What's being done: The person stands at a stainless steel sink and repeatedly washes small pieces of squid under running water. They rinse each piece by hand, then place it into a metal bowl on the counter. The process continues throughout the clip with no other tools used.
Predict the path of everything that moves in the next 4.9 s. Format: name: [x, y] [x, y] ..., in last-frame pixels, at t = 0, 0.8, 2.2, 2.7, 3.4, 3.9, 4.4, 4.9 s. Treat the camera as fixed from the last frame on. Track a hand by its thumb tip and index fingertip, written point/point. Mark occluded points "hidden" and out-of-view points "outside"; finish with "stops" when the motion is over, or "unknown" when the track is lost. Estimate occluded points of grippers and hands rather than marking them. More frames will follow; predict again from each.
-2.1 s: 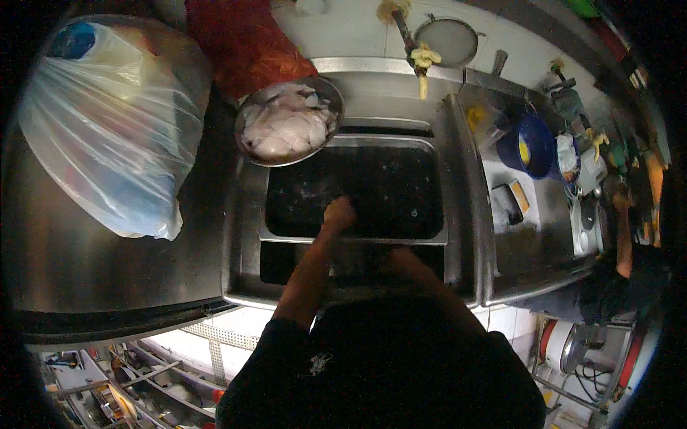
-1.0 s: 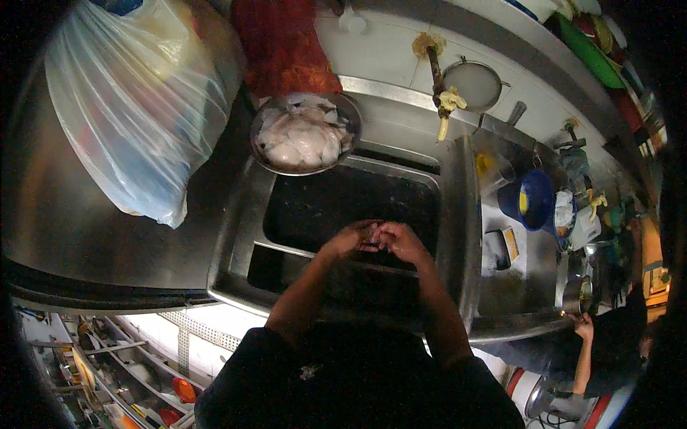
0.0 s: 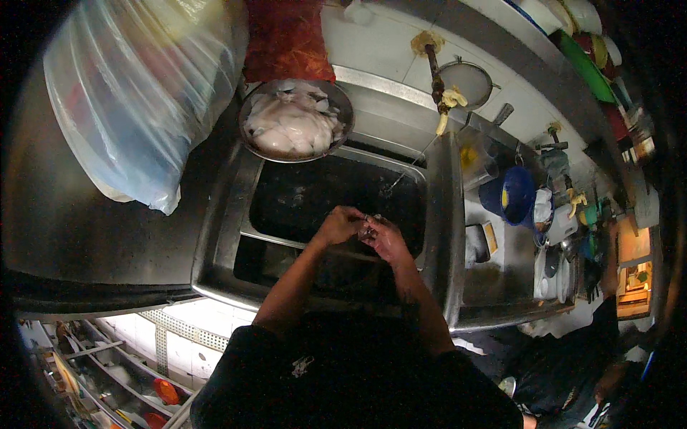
small squid piece: [367, 228] [366, 229] [362, 224] [334, 208] [367, 211] [365, 212] [363, 215] [367, 219]
left hand: [364, 225]/[362, 221] [364, 225]/[363, 225] [365, 221]/[365, 222] [337, 208]/[335, 204] [357, 206]/[360, 210] [366, 211]/[370, 201] [367, 219]/[370, 201] [371, 217]/[375, 215]
right hand: [372, 220]/[367, 218] [360, 232]/[363, 230] [372, 228]/[373, 224] [347, 267]/[347, 258] [372, 209]/[371, 206] [365, 209]/[370, 206] [369, 209]/[370, 207] [376, 212]/[375, 207]

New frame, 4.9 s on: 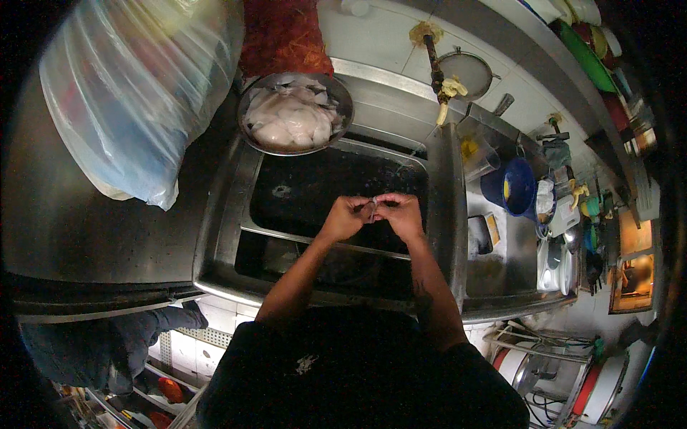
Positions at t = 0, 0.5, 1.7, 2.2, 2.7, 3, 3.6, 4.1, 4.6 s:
small squid piece: [369, 211] [367, 218] [342, 154] [364, 179] [370, 199] [373, 180] hidden hidden hidden
left hand: [373, 209]/[377, 208] [369, 217]/[372, 217] [342, 147]/[346, 146] [360, 171]/[362, 171] [366, 196]/[367, 195] [367, 178]/[371, 174] [316, 146]/[311, 142] [338, 214]/[335, 206] [367, 205]/[368, 195]
right hand: [378, 204]/[377, 200] [374, 216]/[375, 211] [355, 242]/[355, 228] [371, 197]/[366, 204] [366, 204]/[369, 198] [370, 191]/[368, 195] [373, 234]/[374, 217] [356, 227]/[359, 217] [371, 211]/[369, 205]

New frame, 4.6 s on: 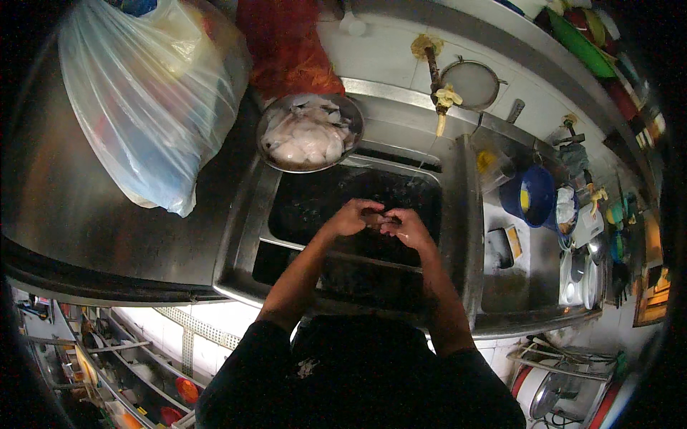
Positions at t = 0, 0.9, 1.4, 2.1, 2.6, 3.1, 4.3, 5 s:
small squid piece: [377, 220] [388, 231] [381, 230] [355, 229] [370, 227] [370, 239] [376, 226] [371, 233]
left hand: [379, 219]/[381, 209] [385, 235]/[388, 225] [374, 227]/[368, 225] [351, 226]/[347, 219] [372, 218]/[373, 211] [370, 230]/[358, 229] [375, 230]/[378, 226] [371, 228]/[370, 230]
right hand: [384, 225]/[382, 219] [389, 232]/[389, 225] [379, 235]/[376, 226] [369, 251]/[379, 250] [373, 231]/[376, 222] [380, 237]/[383, 236] [379, 221]/[378, 220] [376, 231]/[376, 224]

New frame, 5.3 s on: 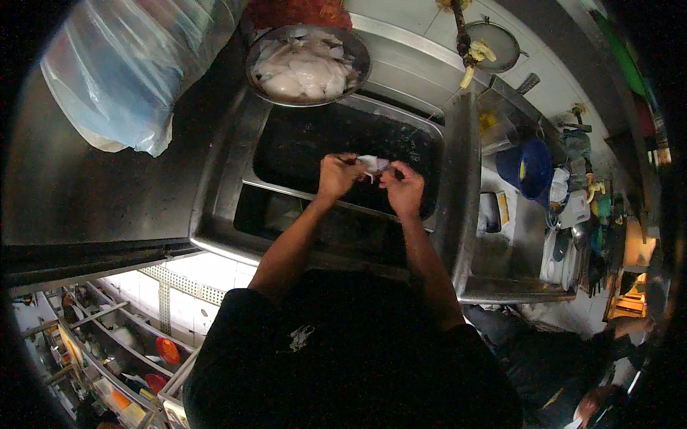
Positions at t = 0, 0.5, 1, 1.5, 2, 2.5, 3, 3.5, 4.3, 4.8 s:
small squid piece: [371, 166] [334, 121] [301, 58] hidden hidden hidden hidden hidden hidden hidden
small squid piece: hidden hidden hidden hidden hidden hidden hidden hidden [402, 174] [382, 157]
left hand: [362, 165]/[361, 164] [327, 109]/[331, 104] [306, 53]/[305, 50] [320, 217]/[318, 213] [284, 194]/[278, 191] [278, 187]/[278, 176] [280, 186]/[272, 184] [313, 146]/[298, 138] [387, 166]/[384, 160] [380, 164]/[379, 160]
right hand: [385, 173]/[386, 167] [406, 194]/[405, 188] [358, 226]/[363, 223] [375, 248]/[377, 245] [369, 238]/[373, 236] [352, 223]/[355, 219] [355, 241]/[356, 237] [397, 177]/[417, 167] [413, 176]/[413, 168] [382, 160]/[382, 162]

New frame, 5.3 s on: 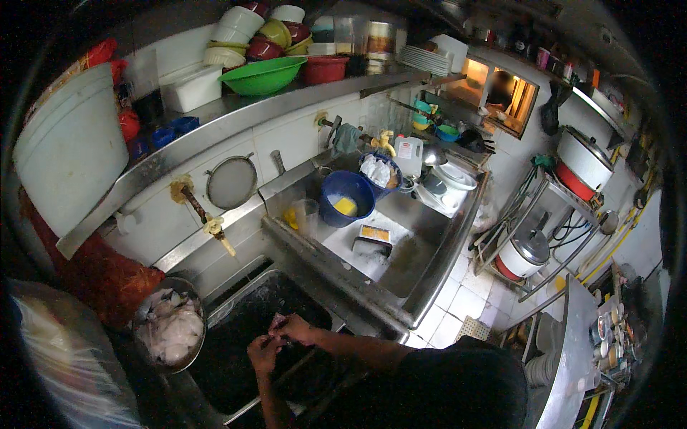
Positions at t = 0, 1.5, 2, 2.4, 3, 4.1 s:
small squid piece: [278, 330] [250, 353] [264, 335] [270, 341] [269, 343] [218, 349]
left hand: [277, 339]/[277, 339] [262, 352]/[256, 352] [262, 344]/[258, 335] [273, 343]/[270, 336] [277, 350]/[275, 340] [207, 353]/[212, 351]
right hand: [272, 334]/[273, 333] [297, 342]/[294, 334] [263, 337]/[259, 333] [267, 335]/[269, 325] [269, 340]/[269, 337] [312, 324]/[309, 321]

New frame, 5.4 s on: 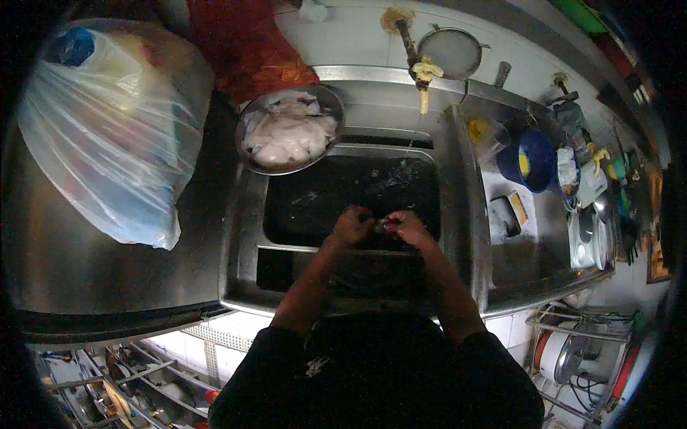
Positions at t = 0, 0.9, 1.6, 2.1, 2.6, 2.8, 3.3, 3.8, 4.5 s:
small squid piece: [383, 224] [378, 208] [393, 213] [376, 207] [388, 210] [374, 206] [339, 196] [378, 197] [367, 203]
left hand: [371, 222]/[367, 214] [372, 208]/[376, 205] [380, 220]/[378, 217] [376, 210]/[370, 208] [379, 215]/[375, 215] [368, 211]/[361, 211] [348, 202]/[345, 197] [377, 202]/[383, 191] [370, 212]/[375, 200]
right hand: [389, 225]/[388, 218] [380, 213]/[380, 205] [391, 216]/[389, 213] [370, 221]/[368, 215] [388, 222]/[387, 215] [389, 229]/[392, 221] [404, 226]/[409, 218] [377, 196]/[382, 190] [370, 201]/[371, 196]

